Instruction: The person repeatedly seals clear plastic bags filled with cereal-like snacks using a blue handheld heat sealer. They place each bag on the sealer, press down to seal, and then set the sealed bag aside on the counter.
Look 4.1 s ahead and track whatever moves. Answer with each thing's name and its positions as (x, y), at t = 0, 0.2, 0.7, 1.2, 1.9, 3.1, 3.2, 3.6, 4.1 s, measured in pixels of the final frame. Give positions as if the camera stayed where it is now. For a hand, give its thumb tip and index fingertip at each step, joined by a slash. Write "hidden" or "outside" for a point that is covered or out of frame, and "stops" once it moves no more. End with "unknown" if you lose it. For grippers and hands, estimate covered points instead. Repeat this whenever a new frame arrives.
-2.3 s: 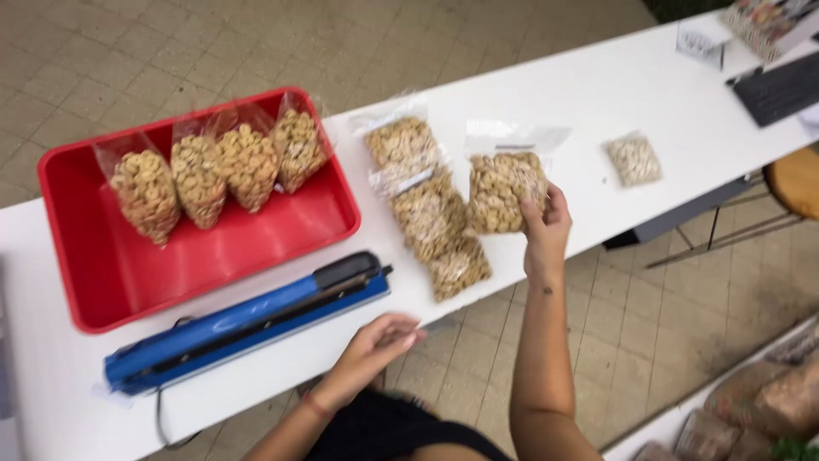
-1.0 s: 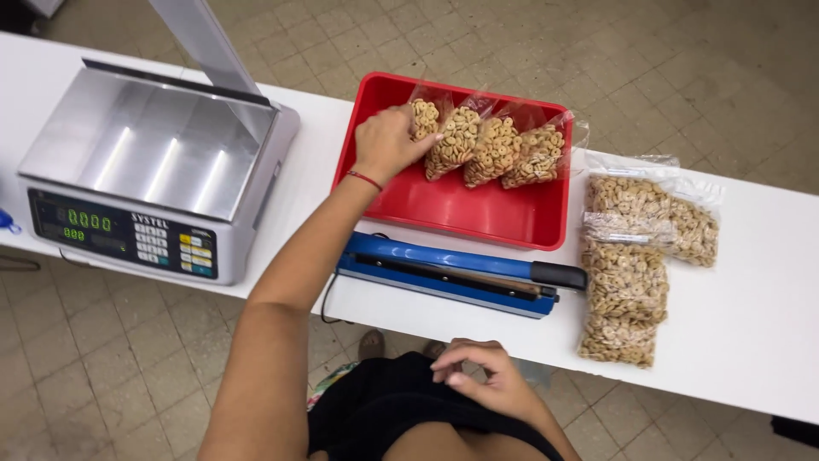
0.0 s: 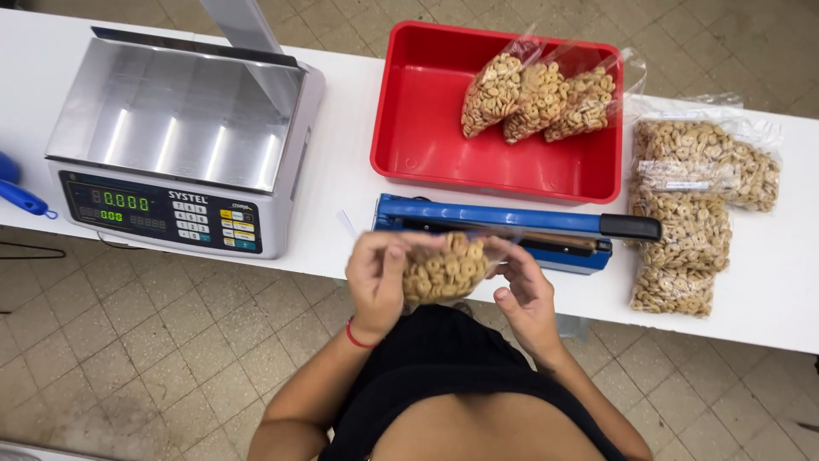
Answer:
clear bag of ring cereal: (444, 269) (448, 298) (464, 270) (478, 271) stops
left hand: (396, 241)/(409, 252) (410, 266)/(423, 277) (429, 253)/(435, 261) (434, 256)/(438, 260) (443, 251)/(449, 253) (441, 252)/(446, 254) (442, 252)/(445, 254) (437, 252)/(442, 253) (447, 251)/(451, 252)
right hand: (498, 290)/(498, 241) (485, 284)/(487, 280) (503, 279)/(506, 269) (526, 268)/(529, 264) (537, 261)/(532, 256) (519, 275)/(527, 254) (514, 280)/(527, 255) (524, 277)/(530, 261) (519, 268)/(518, 268)

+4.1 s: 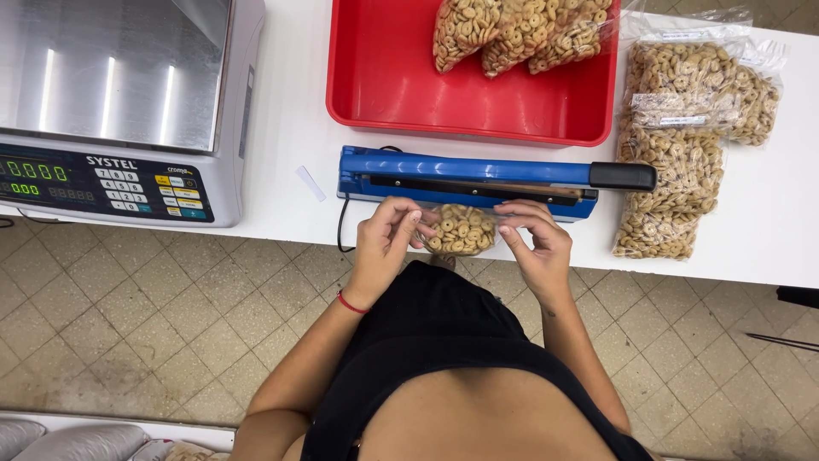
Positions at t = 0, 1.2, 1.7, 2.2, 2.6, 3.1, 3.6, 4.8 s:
clear bag of ring cereal: (459, 229) (471, 277) (469, 243) (462, 234) stops
left hand: (420, 212)/(424, 212) (415, 209)/(474, 221) (456, 254)/(462, 216) (454, 237)/(458, 216) stops
right hand: (500, 224)/(499, 224) (519, 260)/(512, 257) (526, 184)/(524, 190) (525, 178)/(533, 167) (505, 220)/(483, 202) (467, 230)/(424, 202) (477, 200)/(453, 184) (437, 197)/(434, 153)

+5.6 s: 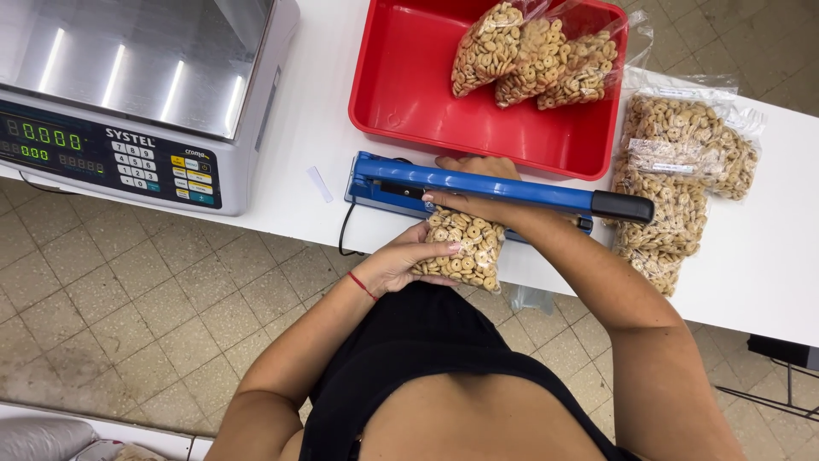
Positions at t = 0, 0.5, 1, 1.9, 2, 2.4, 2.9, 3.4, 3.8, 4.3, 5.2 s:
clear bag of ring cereal: (462, 247) (461, 244) (463, 239) (466, 236) (466, 235) (468, 232) (468, 228) (468, 226) (467, 227) stops
left hand: (459, 246)/(458, 227) (457, 244)/(456, 227) (458, 241)/(455, 226) (464, 230)/(460, 224) stops
right hand: (426, 194)/(436, 167) (456, 190)/(457, 170) (622, 196)/(616, 174) (581, 187)/(569, 202) (581, 188)/(568, 203) (586, 188)/(569, 203) (582, 188)/(563, 201) (584, 189)/(564, 201) (584, 191)/(564, 203) (587, 188)/(568, 201) (559, 233)/(541, 208)

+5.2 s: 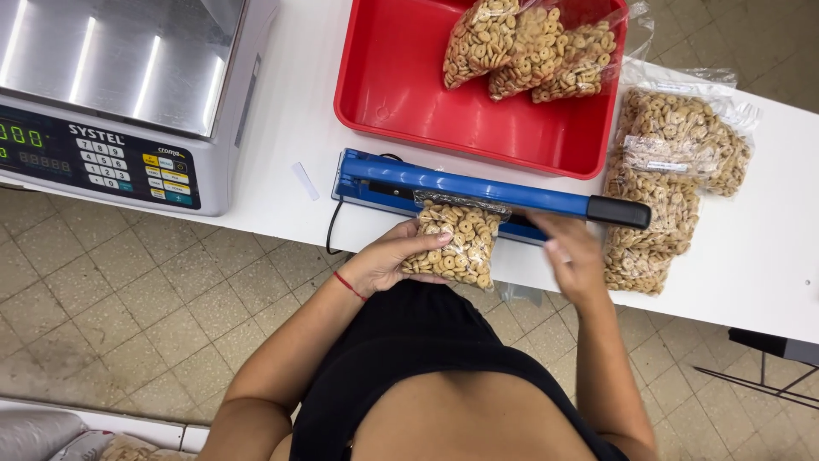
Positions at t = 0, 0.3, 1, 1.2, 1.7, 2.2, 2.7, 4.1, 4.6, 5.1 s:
small white paper label: hidden hidden hidden hidden hidden hidden hidden (296, 171) (376, 214) (478, 270)
left hand: (452, 236)/(451, 229) (452, 238)/(450, 228) (451, 242)/(449, 228) (451, 239)/(448, 228) (451, 242)/(448, 230) (449, 241)/(448, 230) (441, 269)/(450, 229) (315, 194)/(309, 186) (339, 210)/(344, 207) (473, 265)/(478, 260)
right hand: (549, 241)/(532, 214) (500, 262)/(472, 209) (509, 262)/(485, 210) (528, 266)/(509, 212) (496, 203)/(514, 195) (501, 199)/(505, 197) (520, 225)/(533, 208) (511, 238)/(508, 241) (525, 237)/(523, 237) (482, 275)/(480, 269)

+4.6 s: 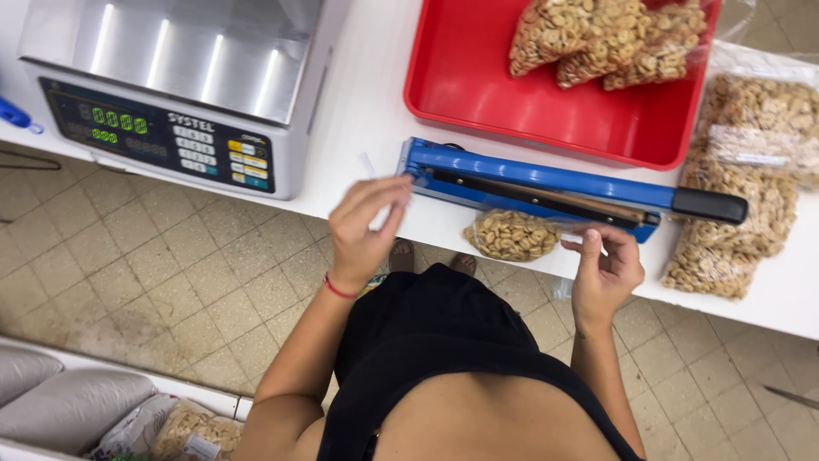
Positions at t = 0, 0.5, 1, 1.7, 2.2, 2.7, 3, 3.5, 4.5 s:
clear bag of ring cereal: (514, 236) (530, 231) (539, 242) (526, 244) (517, 246) (518, 244) (513, 243) (519, 238) (525, 257)
small white paper label: (438, 202) (545, 261) (612, 252) hidden hidden hidden hidden (532, 226) (544, 214)
left hand: (408, 196)/(414, 193) (543, 255)/(549, 250) (527, 230)/(535, 206) (522, 218)/(512, 220) (506, 227)/(509, 226) (504, 226)/(508, 227) (505, 224)/(509, 226) (492, 217)/(496, 213) (506, 258)/(513, 235)
right hand: (594, 230)/(591, 231) (546, 267)/(543, 262) (614, 251)/(611, 247) (550, 210)/(552, 189) (535, 226)/(526, 212) (557, 230)/(547, 228) (548, 251)/(535, 238) (571, 230)/(574, 227) (604, 207)/(599, 210)

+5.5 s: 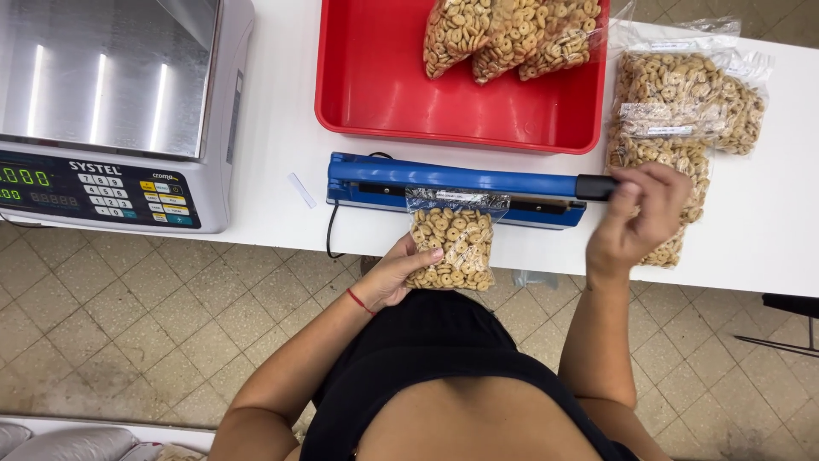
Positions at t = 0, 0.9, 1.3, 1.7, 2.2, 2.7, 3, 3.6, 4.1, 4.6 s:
right hand: (633, 181)/(618, 172) (591, 181)/(570, 187) (592, 178)/(569, 183) (593, 179)/(570, 182) (592, 179)/(570, 183) (594, 176)/(575, 185) (638, 192)/(635, 160) (511, 257)/(514, 203) (505, 237)/(502, 191) (403, 239)/(387, 191)

